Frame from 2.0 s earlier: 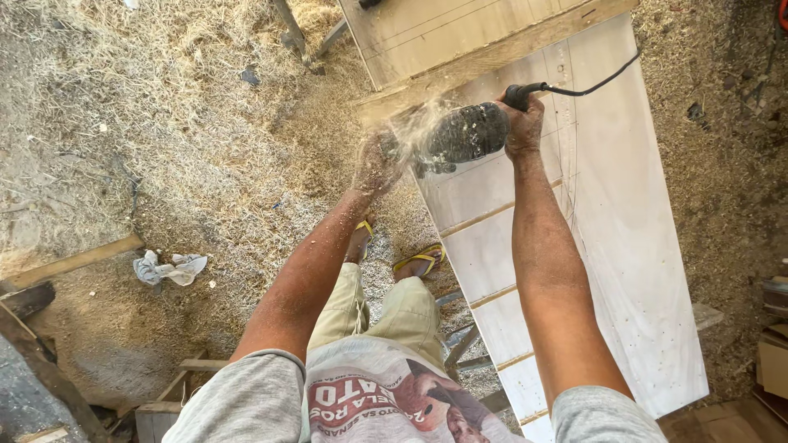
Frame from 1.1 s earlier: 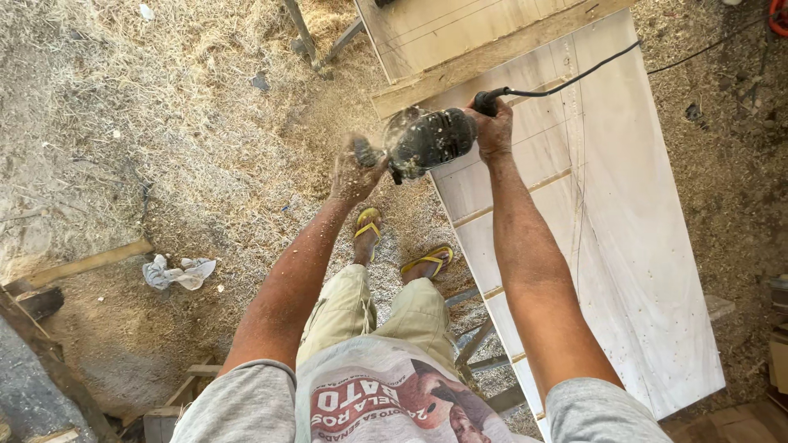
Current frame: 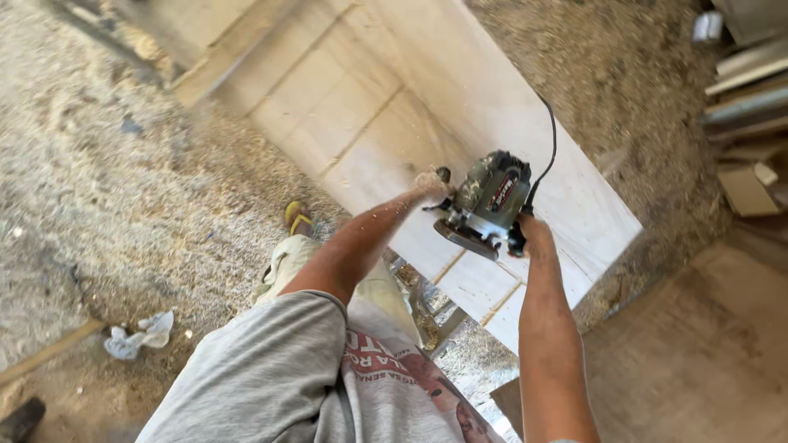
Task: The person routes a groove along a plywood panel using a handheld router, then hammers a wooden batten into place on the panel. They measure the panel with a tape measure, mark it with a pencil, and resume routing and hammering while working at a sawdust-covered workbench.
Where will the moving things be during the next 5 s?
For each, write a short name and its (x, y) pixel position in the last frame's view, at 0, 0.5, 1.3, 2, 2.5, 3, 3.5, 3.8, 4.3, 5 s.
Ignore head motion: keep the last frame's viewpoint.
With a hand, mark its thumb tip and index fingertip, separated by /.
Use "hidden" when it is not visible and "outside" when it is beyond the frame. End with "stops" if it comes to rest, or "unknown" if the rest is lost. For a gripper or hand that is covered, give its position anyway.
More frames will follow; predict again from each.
handheld electric router: (490, 201) (510, 234) (519, 229) stops
left hand: (437, 187)/(426, 172) (467, 193)/(465, 174) (343, 88)/(347, 56) (261, 143)/(272, 138) (228, 156)/(230, 150) outside outside outside outside/(9, 9) outside
right hand: (513, 211)/(511, 222) (531, 249)/(526, 265) (366, 76)/(375, 61) (323, 115)/(332, 108) (234, 142)/(258, 140) outside outside outside (32, 13)/(39, 19) outside

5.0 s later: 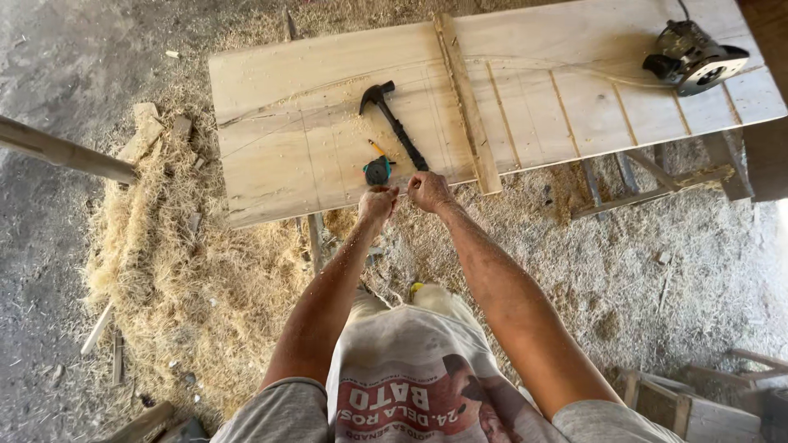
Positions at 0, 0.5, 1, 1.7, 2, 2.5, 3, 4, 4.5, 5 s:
black claw hammer: (393, 121) (393, 121) (393, 121) (398, 121) (425, 125) (483, 118) (527, 112) (485, 2) (490, 4) (474, 80)
teal and black tape measure: (377, 171) (379, 173) (381, 171) (361, 158) stops
left hand: (398, 184)/(397, 191) (391, 185)/(375, 174) (388, 187)/(375, 173) (410, 172)/(395, 145) (431, 175)/(426, 146) (470, 166)/(460, 136) (503, 148)/(474, 113) (480, 69)/(464, 55) (467, 78)/(451, 61) (463, 83)/(450, 68)
right hand: (408, 186)/(410, 185) (402, 163)/(402, 160) (374, 168)/(380, 160) (398, 140)/(409, 135) (423, 151)/(429, 129) (476, 136)/(467, 132) (524, 123)/(512, 124) (483, 5)/(475, 27) (490, 20)/(482, 39) outside/(470, 0)

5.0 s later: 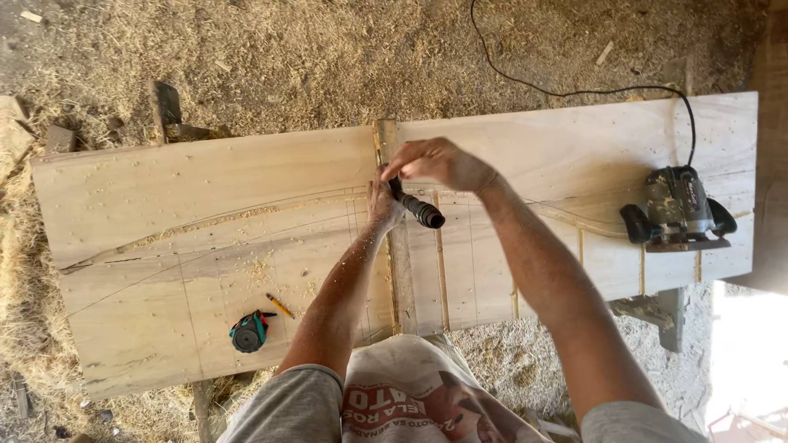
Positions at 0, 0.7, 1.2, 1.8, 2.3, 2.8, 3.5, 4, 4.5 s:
black claw hammer: (411, 203) (409, 199) (417, 215) (451, 272) (452, 329) (351, 357) (221, 406) (230, 424) outside
wooden batten: (394, 231) (394, 231) (396, 232) (390, 234) (357, 291) outside outside (234, 433) (230, 432)
left hand: (402, 190)/(389, 165) (404, 188)/(381, 155) (408, 186)/(387, 160) (406, 226)/(374, 214) (361, 307)/(344, 275) (315, 442)/(304, 406) outside outside outside
right hand: (412, 167)/(395, 174) (408, 147)/(404, 156) (404, 219)/(409, 205) (445, 286)/(433, 254) (438, 359)/(434, 329) (317, 382)/(337, 351) (214, 414)/(231, 402) (248, 433)/(255, 412) outside

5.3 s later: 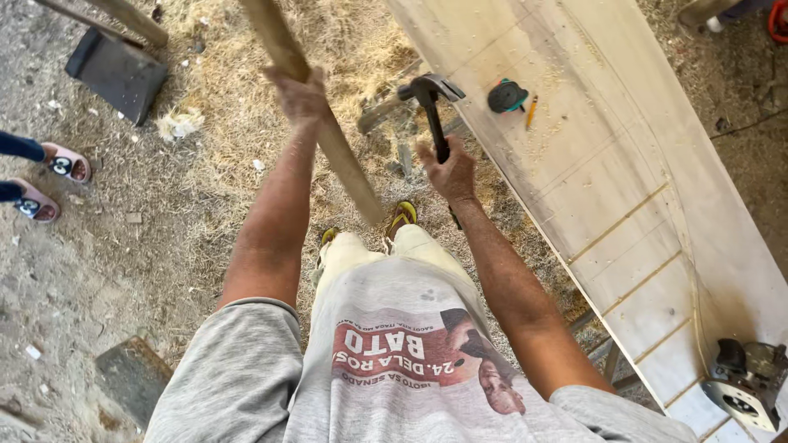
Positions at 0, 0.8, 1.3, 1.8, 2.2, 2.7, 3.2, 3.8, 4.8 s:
black claw hammer: (436, 130) (384, 107) (405, 110) (411, 128) (396, 130) (396, 145) (455, 164) (548, 192) (572, 15)
wooden batten: (310, 108) (274, 85) (281, 157) (313, 170) (302, 186) (306, 172) (387, 123) (534, 143) (508, 0)
left hand: (317, 68)/(267, 61) (310, 92)/(272, 57) (298, 164)/(299, 146) (313, 189)/(304, 173) (316, 192)/(306, 177) (318, 186)/(307, 171) (350, 156)/(349, 132) (476, 163)/(479, 143) (485, 28)/(474, 9)
right hand: (418, 145)/(434, 149) (395, 144)/(400, 129) (411, 124)/(417, 129) (418, 146)/(421, 160) (405, 146)/(410, 155) (401, 162)/(406, 170) (447, 180)/(453, 190) (528, 212)/(537, 217) (544, 61)/(565, 46)

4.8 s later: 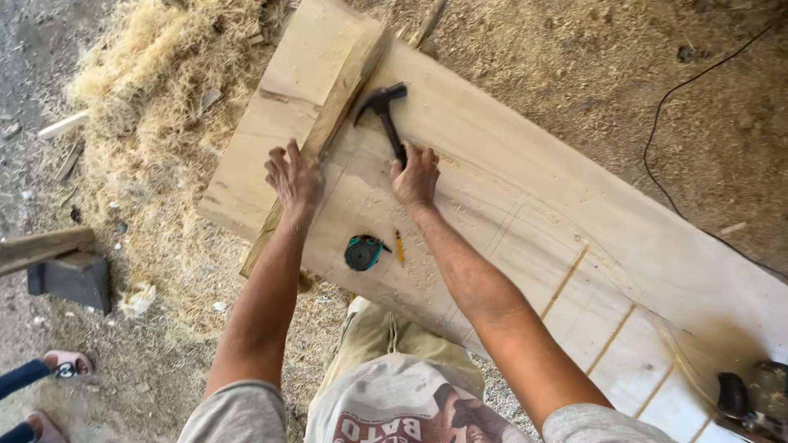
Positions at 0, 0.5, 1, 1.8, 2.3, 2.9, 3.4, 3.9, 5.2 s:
black claw hammer: (390, 129) (404, 156) stops
wooden batten: (318, 145) (314, 174) stops
teal and black tape measure: (363, 252) (380, 249) (376, 288) (398, 302) (405, 293) (415, 287) (414, 276) (423, 278) (483, 332)
yellow pencil: (399, 247) (398, 258) (398, 268) (540, 349) (545, 342) (516, 328) (514, 317) (520, 319) (517, 348)
left hand: (321, 161)/(301, 147) (378, 255)/(373, 227) (380, 282)/(383, 265) (409, 275)/(391, 249) (408, 268)/(390, 252) (418, 268)/(402, 246) (418, 265)/(402, 241) (423, 266)/(408, 243) (483, 321)/(463, 299)
right hand: (396, 166)/(408, 145) (393, 241)/(395, 229) (397, 266)/(399, 258) (518, 330)/(522, 329) (515, 324)/(530, 327) (498, 303)/(504, 315) (495, 301)/(507, 309) (500, 307)/(514, 314) (509, 324)/(507, 334)

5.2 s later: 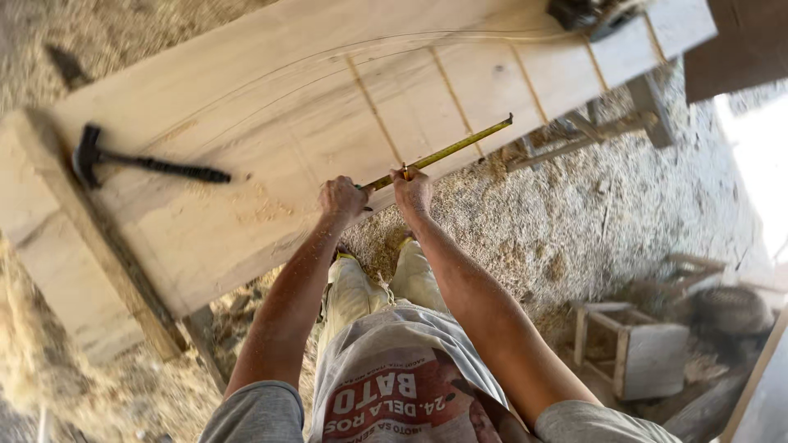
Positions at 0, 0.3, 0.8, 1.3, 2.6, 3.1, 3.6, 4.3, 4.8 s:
teal and black tape measure: (355, 192) (428, 180) (432, 193) (505, 128) (312, 229) (312, 232) (312, 234) (308, 225) (274, 216)
yellow pencil: (405, 172) (478, 178) (587, 147) (552, 206) (405, 181) (369, 195) (367, 200) (375, 191) (368, 166)
left hand: (374, 188)/(348, 193) (447, 175)/(419, 179) (449, 189)/(421, 191) (516, 121)/(496, 121) (333, 221)/(306, 226) (327, 225)/(299, 226) (323, 229)/(299, 227) (325, 219)/(300, 221) (296, 210)/(270, 213)
right hand: (389, 167)/(402, 175) (463, 163)/(477, 174) (576, 137)/(567, 148) (547, 197)/(543, 207) (393, 186)/(403, 188) (356, 199)/(368, 206) (356, 201)/(361, 207) (359, 193)/(367, 187) (352, 174)/(367, 171)

